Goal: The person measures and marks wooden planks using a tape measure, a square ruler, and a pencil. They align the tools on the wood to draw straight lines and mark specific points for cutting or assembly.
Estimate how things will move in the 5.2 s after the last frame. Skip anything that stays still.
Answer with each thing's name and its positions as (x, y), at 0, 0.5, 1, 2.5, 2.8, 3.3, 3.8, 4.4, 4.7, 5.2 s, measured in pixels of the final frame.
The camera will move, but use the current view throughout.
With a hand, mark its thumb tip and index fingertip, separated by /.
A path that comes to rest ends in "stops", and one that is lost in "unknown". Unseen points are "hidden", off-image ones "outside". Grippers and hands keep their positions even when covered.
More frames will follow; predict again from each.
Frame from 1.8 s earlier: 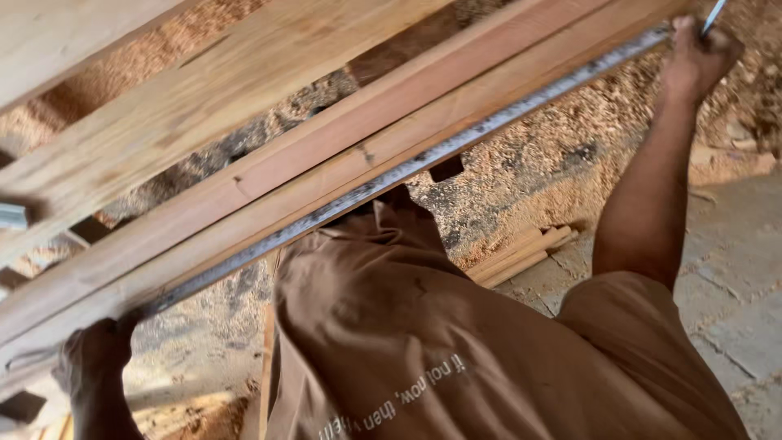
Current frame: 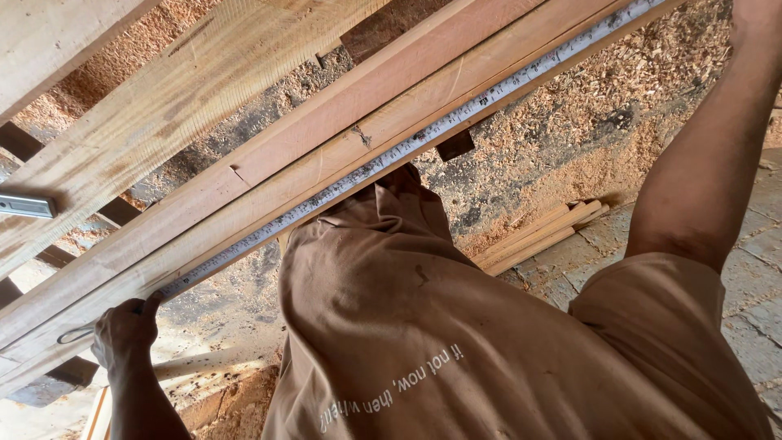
dark blue tape measure: (142, 310) (139, 317) (161, 270) (117, 355) (120, 355) (128, 358) (136, 331) (78, 385) (79, 381) (63, 387)
light blue marking pencil: hidden hidden hidden (438, 195) (444, 174) (309, 243) (190, 260) (225, 230) (264, 197) (202, 270)
left hand: (161, 295)/(149, 308) (161, 299)/(152, 316) (178, 260)/(161, 266) (130, 353)/(117, 362) (131, 349)/(117, 362) (141, 344)/(129, 345) (143, 316)/(137, 315) (85, 380)/(81, 387) (93, 375)/(86, 381) (86, 371)/(77, 378)

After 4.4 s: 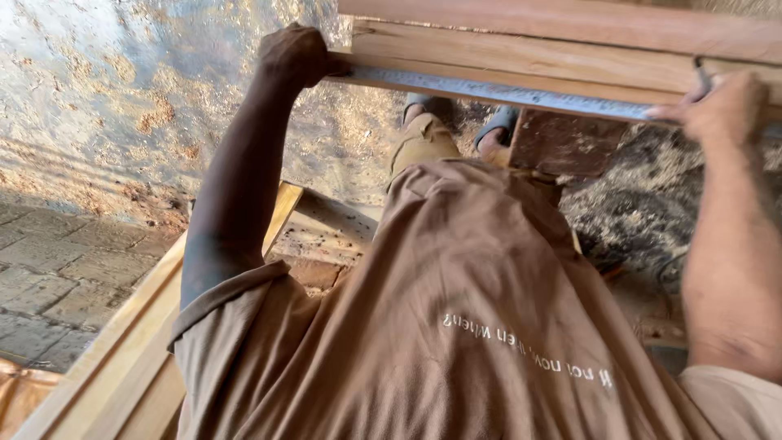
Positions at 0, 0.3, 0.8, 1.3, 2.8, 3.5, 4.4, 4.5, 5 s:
dark blue tape measure: (323, 64) (345, 62) (352, 52) (339, 55) (345, 42) (362, 17) (539, 80) (635, 64) outside
light blue marking pencil: (701, 77) (738, 86) (695, 91) (488, 67) (581, 118) (560, 246) (470, 253) (469, 252) (490, 259)
left hand: (341, 66)/(314, 68) (370, 70)/(343, 68) (398, 60)/(368, 56) (398, 60)/(366, 50) (393, 61)/(348, 61) (423, 40)/(383, 33) (554, 96)/(588, 89) (633, 61)/(682, 39) outside
right hand: (667, 100)/(695, 111) (679, 116)/(715, 117) (675, 84)/(666, 93) (449, 58)/(447, 57) (564, 84)/(566, 85) (579, 217)/(581, 214) (479, 233)/(475, 227) (482, 231)/(477, 227) (507, 244)/(505, 238)

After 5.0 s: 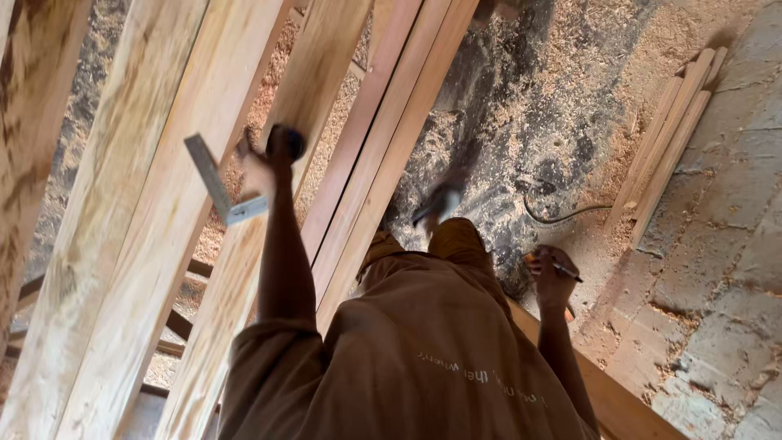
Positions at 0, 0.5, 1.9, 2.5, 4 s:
dark blue tape measure: (287, 143) (285, 327) stops
metal try square: (217, 189) (121, 271) outside outside outside
light blue marking pencil: (561, 269) hidden (654, 24) outside outside
left hand: (281, 134)/(244, 134) (164, 286)/(150, 311) (433, 7)/outside outside outside
right hand: (546, 249)/(541, 248) (542, 183)/(539, 187) (625, 11)/(603, 28) outside outside

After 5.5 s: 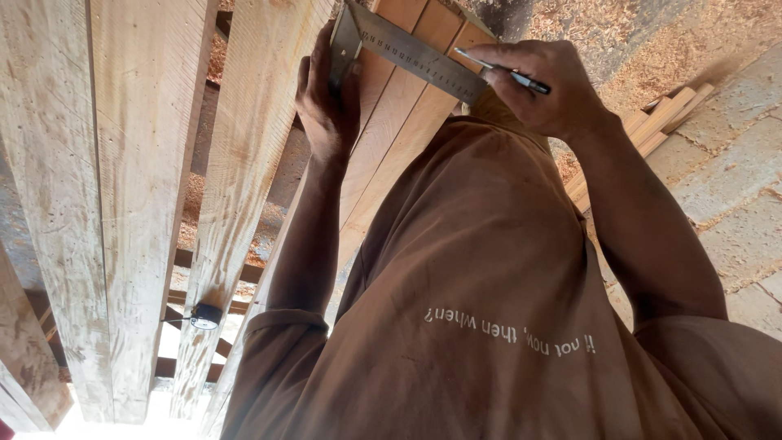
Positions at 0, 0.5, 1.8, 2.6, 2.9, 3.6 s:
metal try square: (397, 49) (399, 49) (399, 51) (326, 195) (397, 247) (330, 166)
light blue marking pencil: (507, 72) (500, 67) (497, 61) (532, 80) (479, 135) (478, 37)
left hand: (349, 63)/(324, 23) (350, 66)/(324, 25) (354, 65)/(326, 27) (334, 190)/(322, 188) (374, 253)/(362, 237) (313, 184)/(287, 177)
right hand: (495, 75)/(479, 54) (475, 55)/(468, 46) (472, 62)/(469, 54) (536, 64)/(503, 62) (450, 149)/(440, 166) (449, 29)/(425, 28)

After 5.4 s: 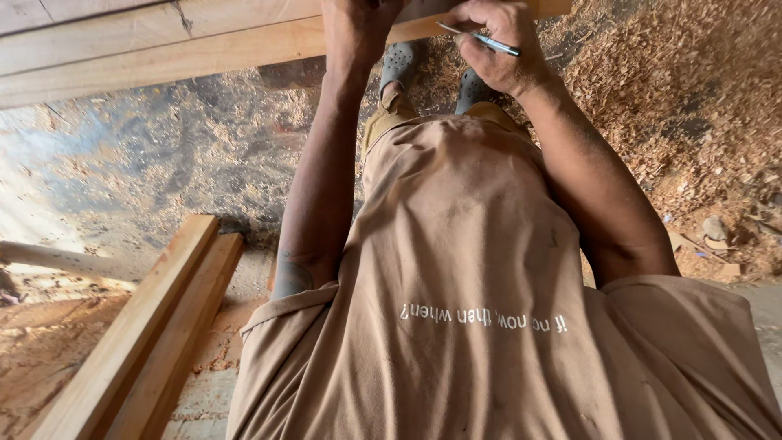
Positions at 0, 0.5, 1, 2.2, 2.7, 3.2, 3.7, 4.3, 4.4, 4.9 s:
metal try square: hidden hidden (427, 20) outside outside (535, 2) (542, 6) (544, 14) stops
light blue marking pencil: (484, 40) (483, 39) (510, 35) (595, 160) (623, 156) (620, 66) (608, 29) (589, 125) (598, 125) (611, 58)
right hand: (466, 26)/(453, 19) (462, 32)/(453, 19) (497, 17)/(475, 19) (587, 142)/(567, 144) (631, 134)/(592, 129) (631, 57)/(620, 52) (598, 17)/(597, 12) (583, 115)/(580, 101) (588, 114)/(586, 100) (598, 35)/(611, 11)

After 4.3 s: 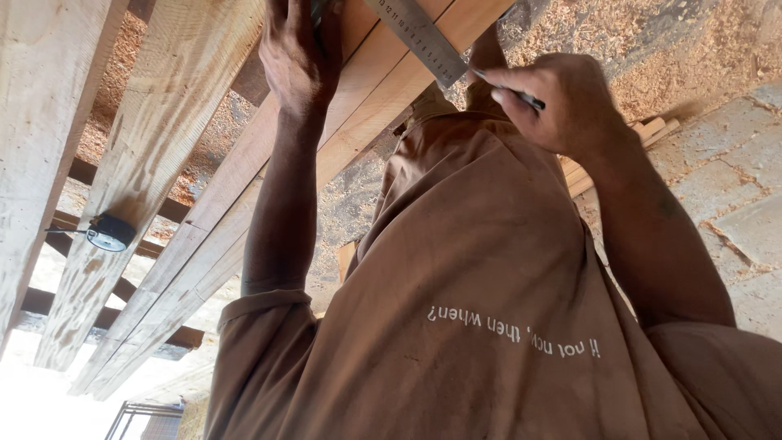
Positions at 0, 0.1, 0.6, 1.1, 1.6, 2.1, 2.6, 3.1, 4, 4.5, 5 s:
metal try square: (406, 24) (403, 21) (404, 24) (402, 20) (295, 106) (412, 171) outside outside outside outside outside
light blue marking pencil: (511, 89) (521, 82) (468, 37) (484, 29) (576, 66) (482, 88) outside outside outside outside hidden
left hand: outside outside (326, 1)/outside (330, 1)/outside (261, 153)/(264, 145) (375, 196)/(371, 185) (408, 52)/(401, 48) (426, 70)/(419, 61) (440, 70)/(422, 54) (441, 68)/(417, 53) (444, 83)/(417, 53)
right hand: (495, 87)/(487, 73) (501, 82)/(495, 66) (440, 29)/(429, 9) (468, 28)/(462, 17) (567, 57)/(554, 54) (472, 86)/(461, 93) outside outside outside outside unknown

